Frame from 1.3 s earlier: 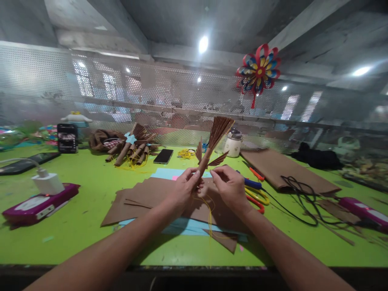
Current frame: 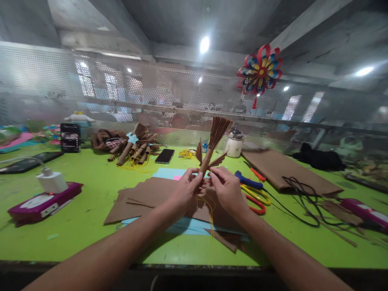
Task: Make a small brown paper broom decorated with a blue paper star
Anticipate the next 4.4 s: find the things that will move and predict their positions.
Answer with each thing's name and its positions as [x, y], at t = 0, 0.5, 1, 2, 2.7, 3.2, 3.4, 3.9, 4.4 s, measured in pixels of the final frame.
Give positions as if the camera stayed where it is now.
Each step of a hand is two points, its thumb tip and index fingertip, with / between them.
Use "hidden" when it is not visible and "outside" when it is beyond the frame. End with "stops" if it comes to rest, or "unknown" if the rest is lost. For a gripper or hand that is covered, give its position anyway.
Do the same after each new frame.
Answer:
brown paper broom with yellow string: [207, 158] [208, 160] [207, 159] [209, 160] [205, 156] [197, 157] [196, 158] [195, 154] [192, 154]
left hand: [205, 173]/[202, 175] [205, 174]/[201, 176] [205, 174]/[202, 176] [206, 175]/[204, 176] [203, 172]/[201, 174] [197, 170]/[196, 172] [196, 170]/[196, 174] [196, 167]/[194, 169] [193, 166]/[192, 169]
right hand: [213, 174]/[207, 172] [211, 178]/[205, 173] [208, 180]/[206, 173] [212, 170]/[212, 175] [213, 170]/[209, 172] [214, 171]/[219, 177] [212, 171]/[218, 179] [207, 176]/[208, 184] [204, 179]/[208, 187]

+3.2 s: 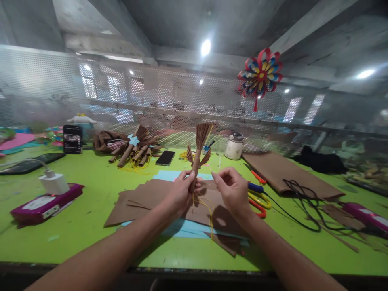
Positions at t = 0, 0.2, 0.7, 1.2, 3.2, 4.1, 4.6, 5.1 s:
brown paper broom with yellow string: [197, 160] [197, 160] [196, 157] [193, 157] [146, 182] stops
brown paper sheets: [156, 199] [156, 199] [156, 199] [156, 199] [156, 199] [156, 199] [212, 205] [212, 197]
left hand: [197, 173]/[196, 175] [196, 173]/[196, 176] [196, 170]/[195, 171] [193, 169]/[192, 172] [156, 172]/[151, 172] [194, 180]/[195, 181] unknown
right hand: [214, 174]/[220, 180] [213, 174]/[218, 182] [207, 179]/[208, 187] [204, 182]/[208, 189] [224, 200]/[229, 205] [233, 167]/[237, 173] [245, 251]/[228, 222] [237, 207]/[233, 210]

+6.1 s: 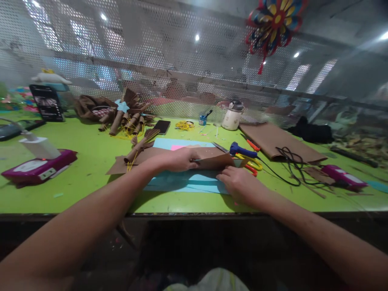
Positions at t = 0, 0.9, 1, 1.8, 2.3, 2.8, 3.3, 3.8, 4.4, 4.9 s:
light blue paper piece: hidden [224, 155] [213, 143] [204, 151] [202, 127] [203, 135] stops
right hand: [232, 195]/[222, 185] [237, 147]/[229, 145] [226, 135]/[219, 136] [208, 152]/[206, 154] [210, 146]/[209, 147] [208, 146]/[218, 153] [206, 145]/[216, 152] [207, 143]/[207, 147] [210, 142]/[212, 147] [210, 143]/[211, 147]

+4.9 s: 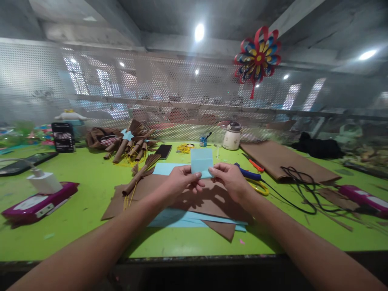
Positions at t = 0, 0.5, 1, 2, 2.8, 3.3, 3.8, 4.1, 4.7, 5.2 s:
left hand: [205, 175]/[204, 177] [205, 175]/[205, 177] [204, 171]/[207, 179] [205, 173]/[205, 182] [206, 176]/[206, 184] [206, 176]/[207, 185] [206, 176]/[208, 185] [207, 178]/[207, 186] [208, 178]/[211, 185] [206, 176]/[204, 183]
right hand: [209, 170]/[211, 173] [206, 171]/[205, 179] [205, 175]/[205, 178] [206, 176]/[208, 180] [204, 176]/[205, 180] [205, 174]/[206, 179] [204, 175]/[210, 182] [204, 175]/[211, 183] [205, 175]/[209, 180] [209, 172]/[213, 176]

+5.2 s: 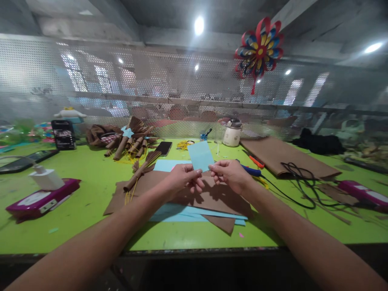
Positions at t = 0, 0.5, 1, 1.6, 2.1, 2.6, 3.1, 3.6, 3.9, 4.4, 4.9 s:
red and yellow scissors: [261, 182] [261, 182] [261, 182] [261, 182] [238, 176] [244, 168] [183, 199] [176, 203] [177, 202] [177, 202] [178, 197]
light blue paper piece: [201, 156] [203, 155] [197, 157] [192, 152] [192, 155] [190, 153] [174, 144] [175, 146] [175, 147] [177, 148] [180, 147]
blue glue gun: [249, 171] [249, 171] [246, 171] [243, 171] [239, 168] stops
left hand: [206, 172]/[203, 179] [205, 172]/[207, 177] [198, 165]/[193, 169] [194, 161]/[191, 162] [193, 163]/[189, 163] [192, 160]/[188, 161] [178, 151]/[173, 151] [179, 152]/[173, 152] [179, 152]/[172, 154] [180, 152]/[175, 153] [185, 154]/[183, 153]
right hand: [208, 168]/[212, 172] [208, 170]/[213, 175] [220, 159]/[217, 167] [248, 171]/[251, 173] [253, 180]/[245, 170] [262, 172]/[256, 170] [215, 217]/[201, 208] [216, 206]/[196, 212] [214, 205]/[197, 212] [217, 204]/[198, 209] [215, 201]/[196, 202]

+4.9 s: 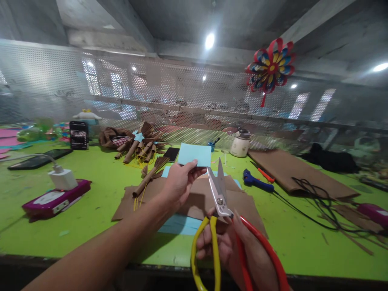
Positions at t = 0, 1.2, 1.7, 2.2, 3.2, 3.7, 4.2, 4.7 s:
red and yellow scissors: [222, 213] [225, 201] [225, 202] [226, 200] [237, 195] [249, 194] [255, 206] [255, 206]
light blue paper piece: [195, 155] [204, 159] [204, 158] [205, 159] [208, 164] [207, 165] [215, 181] [220, 190]
light blue paper offcut: hidden hidden hidden hidden hidden hidden [228, 190] [252, 173]
left hand: [201, 163]/[198, 162] [209, 166]/[209, 165] [210, 166]/[211, 163] [211, 167]/[212, 164] [212, 171]/[213, 172] [211, 171]/[207, 174] [221, 185]/[219, 191] [216, 190]/[217, 188]
right hand: [233, 215]/[213, 215] [238, 199]/[214, 203] [239, 199]/[213, 203] [239, 197]/[214, 203] [240, 191]/[227, 195] [249, 199]/[245, 188] [230, 177]/[234, 183] [254, 170]/[248, 159]

